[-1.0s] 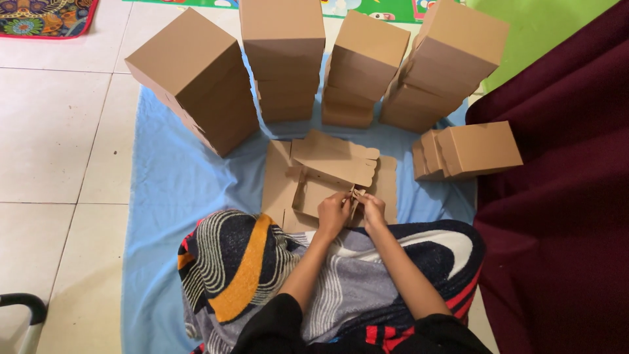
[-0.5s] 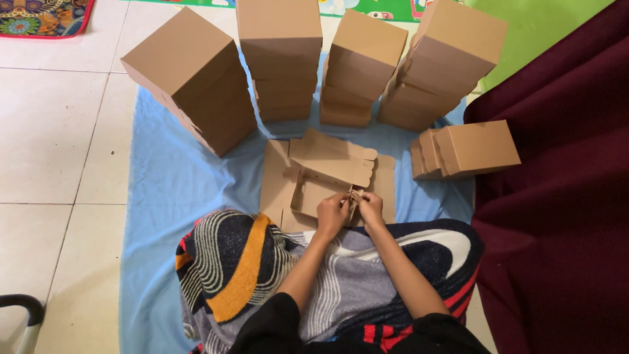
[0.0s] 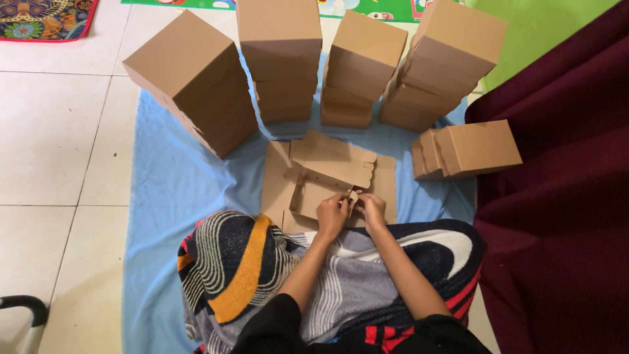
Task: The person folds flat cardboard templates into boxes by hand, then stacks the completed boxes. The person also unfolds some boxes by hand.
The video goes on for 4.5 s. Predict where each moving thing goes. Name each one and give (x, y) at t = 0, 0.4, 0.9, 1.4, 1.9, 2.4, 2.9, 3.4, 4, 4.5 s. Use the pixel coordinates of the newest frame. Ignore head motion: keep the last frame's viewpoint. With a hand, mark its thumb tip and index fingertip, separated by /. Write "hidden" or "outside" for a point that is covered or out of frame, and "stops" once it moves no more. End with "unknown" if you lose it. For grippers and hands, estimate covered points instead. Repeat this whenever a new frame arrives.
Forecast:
partly folded brown cardboard box: (328, 181) (328, 179) (328, 180) (328, 181) (327, 181) (334, 181) (343, 185) (353, 188) (370, 191) (371, 193)
left hand: (345, 202)/(348, 196) (345, 203)/(348, 198) (345, 204)/(348, 198) (347, 203)/(348, 200) (348, 204)/(348, 201) (319, 190)/(311, 178) (320, 193)/(310, 185) (322, 201)/(324, 190) (336, 205)/(340, 197) (343, 205)/(349, 196)
right hand: (358, 195)/(359, 194) (358, 196)/(359, 194) (355, 195)/(356, 195) (354, 193)/(356, 194) (347, 194)/(351, 195) (356, 197)/(357, 197) (367, 200)/(366, 198) (365, 191)/(367, 185) (341, 192)/(343, 188) (371, 181)/(375, 174)

